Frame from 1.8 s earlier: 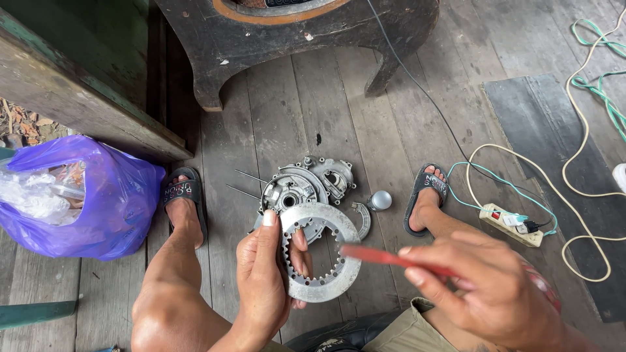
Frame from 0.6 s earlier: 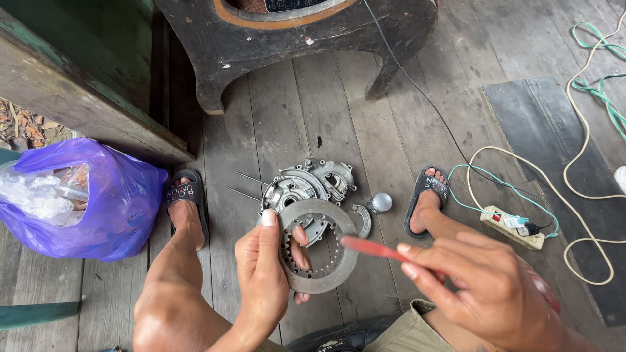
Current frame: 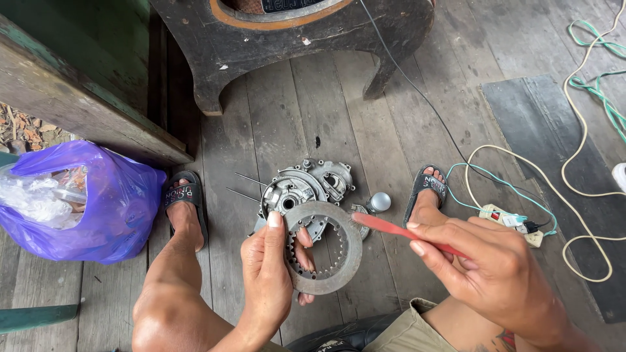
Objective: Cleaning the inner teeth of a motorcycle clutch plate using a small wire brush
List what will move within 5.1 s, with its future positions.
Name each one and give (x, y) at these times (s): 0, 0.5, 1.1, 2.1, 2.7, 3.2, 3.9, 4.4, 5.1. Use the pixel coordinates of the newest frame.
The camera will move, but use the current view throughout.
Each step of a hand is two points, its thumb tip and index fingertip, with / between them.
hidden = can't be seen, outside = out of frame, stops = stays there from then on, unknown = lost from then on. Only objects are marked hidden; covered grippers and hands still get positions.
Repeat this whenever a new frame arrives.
small red wire brush: (411, 235) (412, 232) (395, 250) (391, 274) (392, 254) (388, 265) (406, 247) (388, 268) (408, 234)
left hand: (270, 217)/(306, 244) (279, 220)/(315, 250) (263, 215)/(302, 239) (269, 210)/(306, 240) (273, 208)/(305, 237) (269, 208)/(300, 238) (277, 211)/(315, 234) (277, 212)/(294, 244) (264, 214)/(291, 232)
right hand: (422, 247)/(418, 236) (420, 247)/(420, 231) (402, 264)/(398, 250) (405, 288)/(396, 272) (404, 271)/(398, 252) (398, 280)/(392, 264) (412, 264)/(407, 243) (401, 283)/(395, 267) (415, 246)/(411, 232)

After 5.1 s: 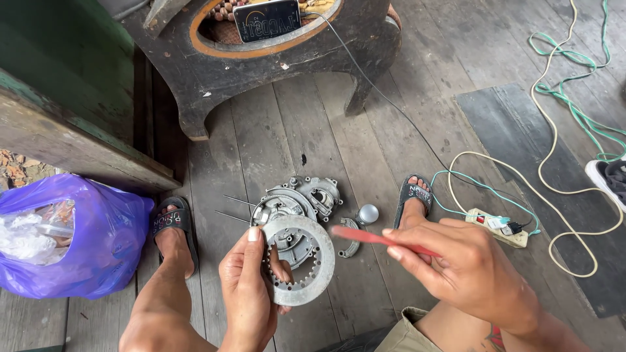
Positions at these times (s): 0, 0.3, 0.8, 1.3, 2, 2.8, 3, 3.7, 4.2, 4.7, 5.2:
toothed metal clutch plate: (293, 260) (293, 261) (305, 266) (306, 264) (306, 261) (304, 264) (306, 264) (293, 264) stops
small red wire brush: (386, 242) (399, 233) (367, 294) (380, 264) (361, 292) (356, 285) (356, 284) (359, 303) (368, 277) (369, 265) (365, 265)
left hand: (249, 233)/(276, 249) (249, 234)/(275, 245) (265, 235)/(288, 256) (267, 234)/(290, 258) (261, 239)/(287, 267) (254, 247)/(296, 212) (257, 247)/(301, 211) (242, 246)/(288, 210) (244, 248)/(290, 215) (247, 242)/(288, 211) (246, 241)/(286, 212)
right hand: (395, 252)/(389, 239) (407, 244)/(403, 232) (381, 308)/(368, 291) (397, 274)/(389, 256) (380, 306)/(365, 286) (373, 293)/(362, 278) (374, 292)/(364, 276) (378, 312)/(364, 294) (386, 289)/(375, 270) (383, 280)/(371, 265) (379, 276)/(369, 258)

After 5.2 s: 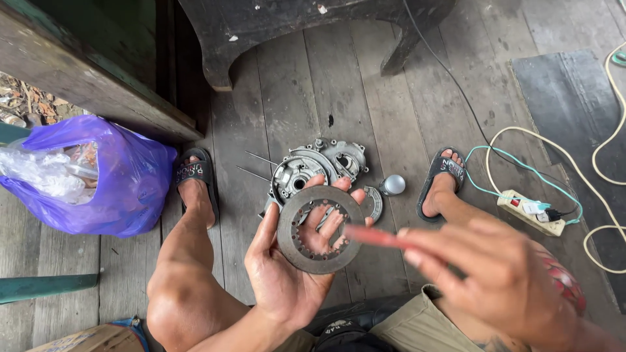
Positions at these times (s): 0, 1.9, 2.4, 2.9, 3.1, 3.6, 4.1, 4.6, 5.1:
toothed metal clutch plate: (321, 230) (326, 217) (328, 210) (319, 210) (316, 211) (327, 224) (332, 222) (327, 217) (325, 219)
small red wire brush: (401, 243) hidden hidden (482, 175) (483, 159) (419, 217) (387, 256) (399, 217) (396, 216)
left hand: (274, 203)/(319, 176) (272, 193)/(321, 161) (281, 186)/(323, 157) (272, 188)/(313, 157) (269, 191)/(309, 161) (280, 197)/(326, 172) (288, 197)/(332, 173) (284, 193)/(329, 168) (281, 193)/(330, 170)
right hand: (415, 257)/(407, 237) outside outside (496, 184)/(465, 190) (480, 212)/(438, 171) (426, 231)/(419, 208) (424, 269)/(389, 248) (424, 246)/(394, 222) (421, 243)/(386, 222)

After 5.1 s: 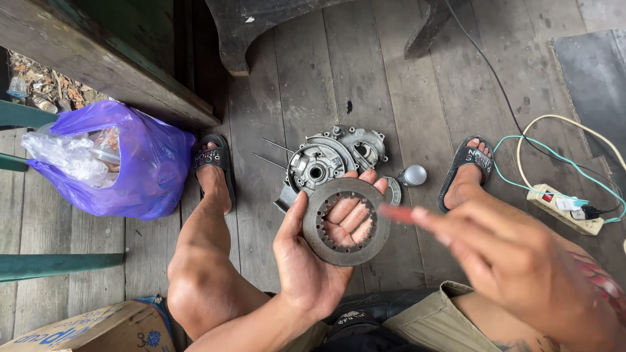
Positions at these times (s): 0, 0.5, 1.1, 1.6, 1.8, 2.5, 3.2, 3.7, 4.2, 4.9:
toothed metal clutch plate: (346, 221) (344, 219) (340, 215) (344, 218) (346, 220) (347, 221) (362, 234) (347, 222) (343, 227) (347, 229)
small red wire brush: (423, 220) (397, 265) (394, 257) (409, 246) (424, 231) (405, 270) (383, 250) (397, 261) (393, 265) (390, 265)
left hand: (299, 193)/(352, 169) (298, 193)/(350, 169) (294, 191)/(343, 165) (298, 191)/(350, 164) (301, 192)/(353, 166) (298, 193)/(357, 168) (329, 202)/(384, 175) (301, 193)/(355, 161) (299, 198)/(349, 167) (306, 196)/(355, 170)
right hand: (449, 250)/(411, 226) (435, 279)/(396, 253) (428, 280)/(390, 254) (447, 261)/(410, 234) (448, 264)/(417, 240) (446, 285)/(408, 259) (415, 267)/(387, 245) (431, 278)/(400, 257) (427, 278)/(397, 259) (422, 280)/(393, 260)

